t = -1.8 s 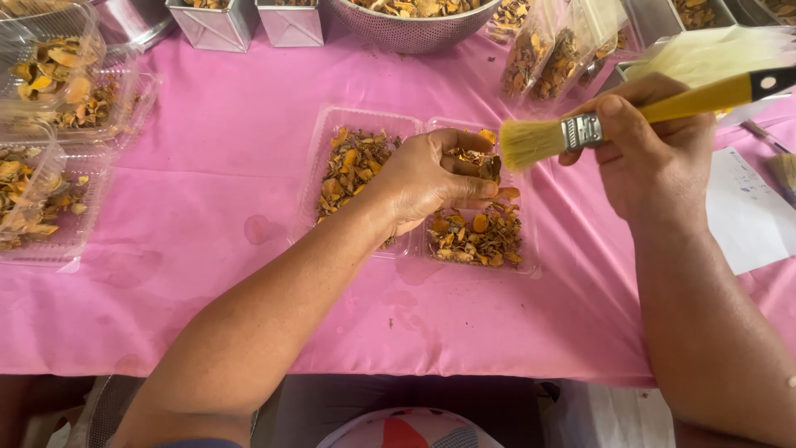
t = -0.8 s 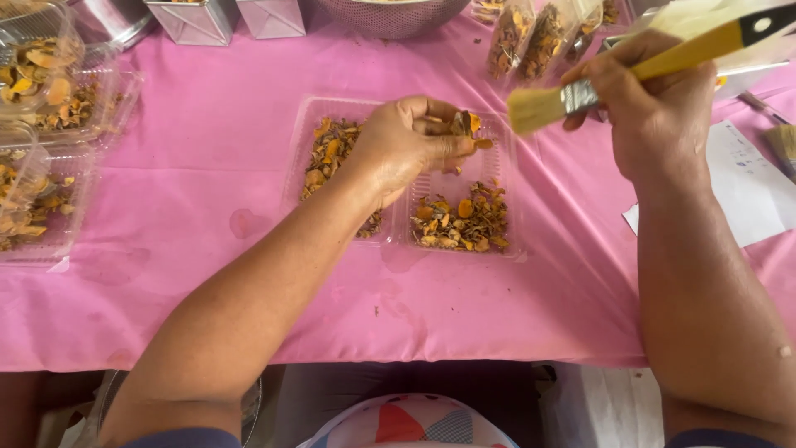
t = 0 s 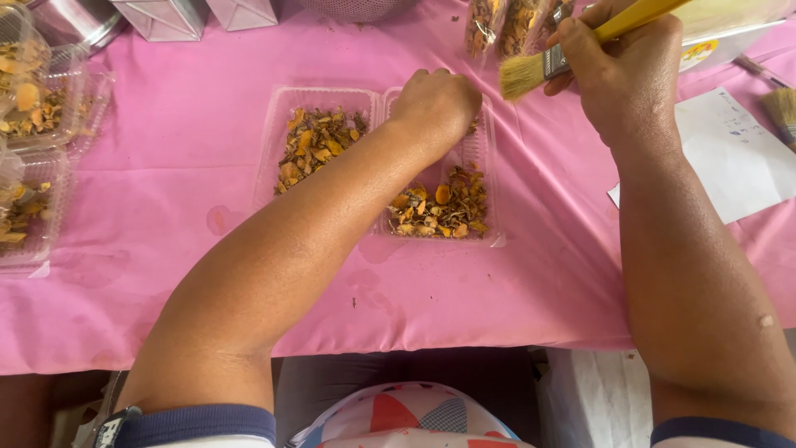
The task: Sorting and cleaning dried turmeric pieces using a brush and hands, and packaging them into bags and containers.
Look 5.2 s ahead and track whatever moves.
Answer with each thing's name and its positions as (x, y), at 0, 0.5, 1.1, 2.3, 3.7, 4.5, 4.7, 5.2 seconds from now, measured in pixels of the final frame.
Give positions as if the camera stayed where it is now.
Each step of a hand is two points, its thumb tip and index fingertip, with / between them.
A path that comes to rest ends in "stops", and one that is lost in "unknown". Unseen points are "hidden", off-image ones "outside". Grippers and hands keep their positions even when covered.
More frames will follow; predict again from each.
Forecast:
yellow-handled paintbrush: (609, 31) (527, 86) (524, 88) (529, 83) (524, 94) (529, 94) (539, 87) (537, 88)
left hand: (439, 112)/(454, 125) (426, 185)/(439, 191) (433, 162)/(433, 160) (432, 183)/(448, 198) (400, 210)/(415, 199) (408, 200)/(413, 213) (404, 202)/(410, 207) (423, 211)/(412, 214)
right hand: (564, 21)/(560, 42) (497, 101)/(502, 118) (499, 103)/(499, 118) (504, 89)/(505, 102) (492, 95)/(499, 112) (494, 95)/(495, 109) stops

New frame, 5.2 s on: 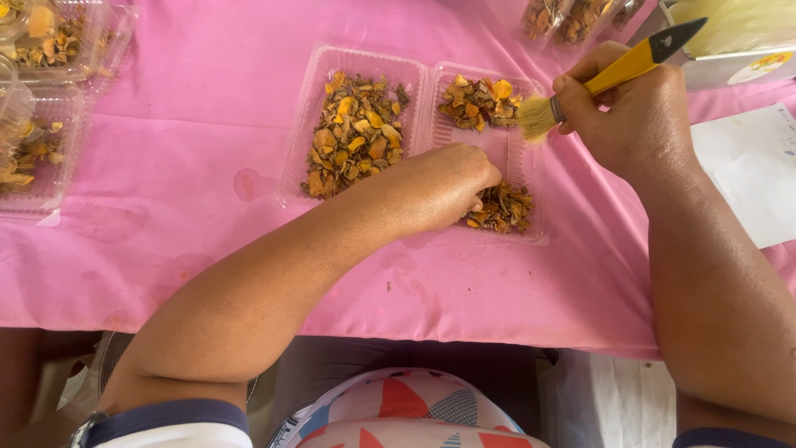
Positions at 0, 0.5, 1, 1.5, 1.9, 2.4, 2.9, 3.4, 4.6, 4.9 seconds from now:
yellow-handled paintbrush: (609, 77) (599, 82) (601, 84) (596, 88) (597, 86) (592, 89) (611, 83) (643, 112) (658, 97) (652, 109)
pinch of dried turmeric pieces: hidden hidden hidden hidden hidden hidden (471, 176) (480, 130) (490, 103) (491, 102)
left hand: (461, 196)/(455, 198) (431, 186)/(455, 190) (446, 182)/(460, 198) (429, 196)/(444, 212) (434, 182)/(451, 193) (437, 204)/(456, 186) (427, 178)/(481, 186) (479, 141)/(496, 106) (486, 118)/(484, 95) (489, 118)/(486, 91)
right hand: (566, 79)/(564, 94) (562, 83)/(559, 96) (561, 85)/(558, 97) (557, 87)/(557, 101) (555, 86)/(555, 101) (554, 88)/(554, 102) (566, 81)/(564, 92) (576, 101)/(566, 108) (585, 81)/(585, 94) (587, 91)/(590, 98)

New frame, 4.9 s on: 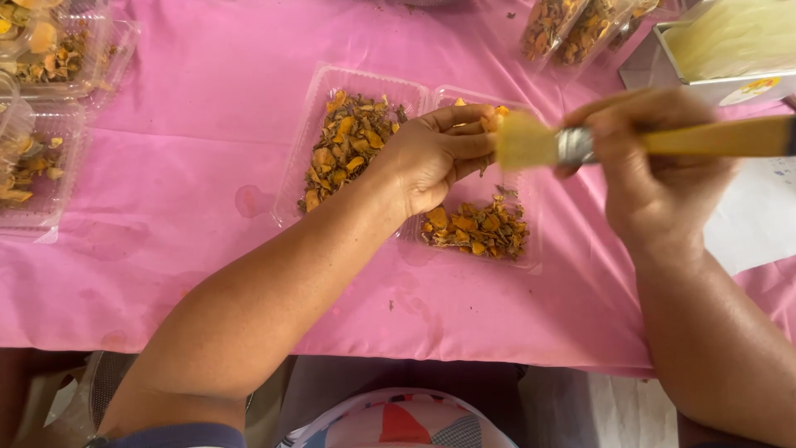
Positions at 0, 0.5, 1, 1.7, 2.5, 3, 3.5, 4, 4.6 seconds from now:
yellow-handled paintbrush: (653, 142) (664, 109) (648, 141) (707, 74) (642, 93) (588, 112) (582, 116) (580, 117) (642, 104)
pinch of dried turmeric pieces: (493, 124) (505, 139) (485, 128) (489, 94) hidden hidden hidden hidden hidden
left hand: (491, 140)/(488, 113) (503, 162)/(507, 109) (488, 130)/(491, 92) (493, 105)/(495, 67) (468, 143)/(466, 151) (465, 210)/(482, 214) (470, 224)/(481, 241) (446, 221)/(467, 235) (484, 220)/(493, 205)
right hand: (589, 123)/(592, 129) (619, 83)/(619, 94) (600, 121)/(593, 118) (648, 47)/(641, 70) (582, 83)/(581, 104) (551, 114)/(551, 133) (550, 117)/(549, 134) (548, 117)/(548, 133) (575, 98)/(572, 109)

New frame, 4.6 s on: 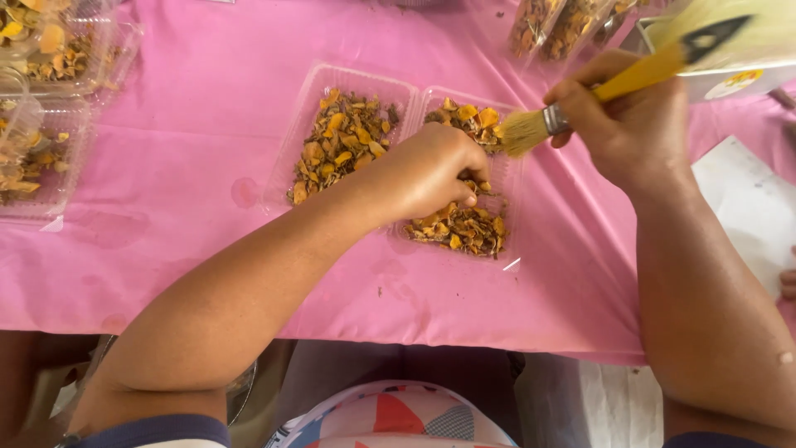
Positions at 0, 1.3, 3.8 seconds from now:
yellow-handled paintbrush: (618, 86) (576, 108) (503, 145)
pinch of dried turmeric pieces: (476, 187) (450, 170) (446, 178)
left hand: (474, 207)/(483, 192) (459, 158)/(459, 146) (458, 198)/(460, 183)
right hand: (559, 85)/(557, 96) (526, 108)/(526, 114) unknown

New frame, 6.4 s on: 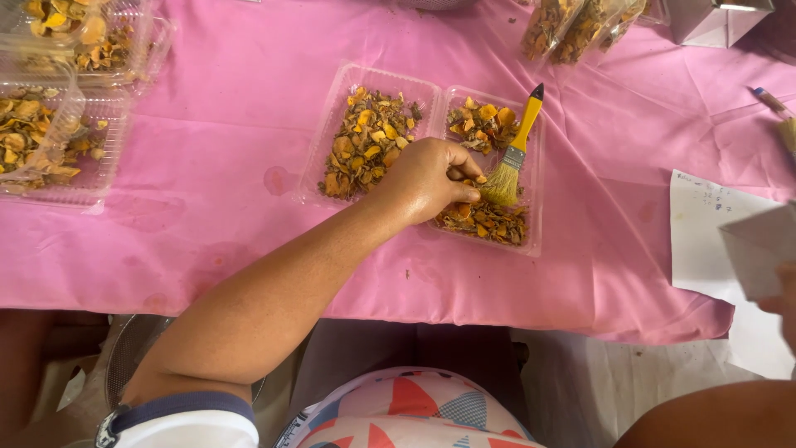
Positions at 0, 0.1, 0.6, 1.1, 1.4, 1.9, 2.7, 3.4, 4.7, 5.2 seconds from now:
yellow-handled paintbrush: (517, 147) (517, 147) (517, 147) (517, 147) (517, 147) (517, 147) (517, 147) (556, 127) (627, 87) (653, 74)
metal tin of plastic bags: (765, 249) (750, 222) (699, 92) (717, 74) (726, 69) (700, 92) (757, 88) stops
pinch of dried turmeric pieces: (468, 179) (469, 178) (471, 176) (466, 165) (463, 160) (465, 161) (479, 154) (476, 149) (475, 151) (502, 111)
left hand: (480, 198)/(481, 180) (481, 199)/(481, 177) (486, 195)/(487, 178) (484, 185)/(486, 171) (479, 181)/(478, 166) (481, 181)/(483, 168) (494, 166)/(489, 148) (488, 163)/(487, 147) (488, 155)/(487, 141) (503, 114)/(506, 114)
right hand: (773, 260)/(757, 262) (747, 241)/(741, 234) (688, 149)/(684, 141) (676, 114)/(673, 105) (694, 119)/(688, 96) (746, 149)/(726, 145) (536, 124)/(549, 100) (555, 106)/(588, 58) (606, 68)/(617, 73) (633, 45)/(646, 52)

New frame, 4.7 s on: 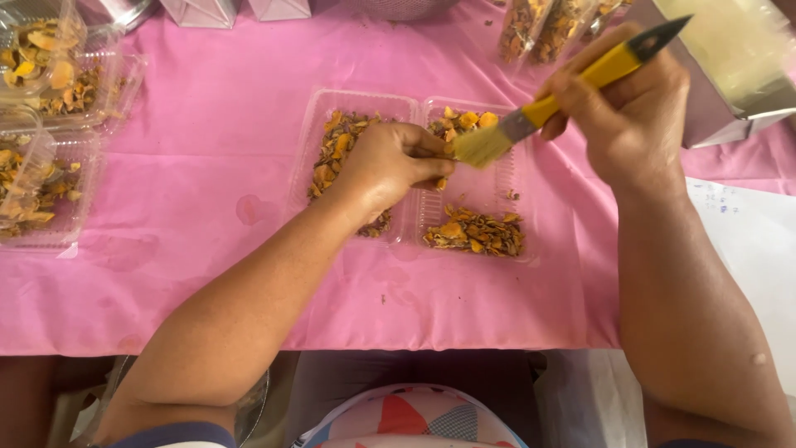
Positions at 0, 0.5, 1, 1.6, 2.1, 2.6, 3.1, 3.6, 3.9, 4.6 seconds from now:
yellow-handled paintbrush: (566, 95) (605, 74) (593, 80) (539, 107) (529, 114) (526, 116) (523, 121) stops
pinch of dried turmeric pieces: (442, 164) (469, 119) hidden hidden hidden hidden hidden hidden hidden hidden
left hand: (455, 167)/(454, 153) (471, 121)/(474, 122) (462, 119)/(463, 131) (450, 206)/(457, 218) (480, 209)/(490, 219) (476, 210)/(487, 219) (438, 216)/(459, 235) (423, 224)/(475, 234) (430, 230)/(448, 234) (436, 231)/(448, 229)
right hand: (559, 70)/(573, 74) (594, 41)/(609, 47) (586, 48)/(604, 55) (528, 83)/(544, 86) (516, 100)/(527, 102) (515, 101)/(524, 103) (513, 107)/(522, 107) (510, 111)/(521, 109) stops

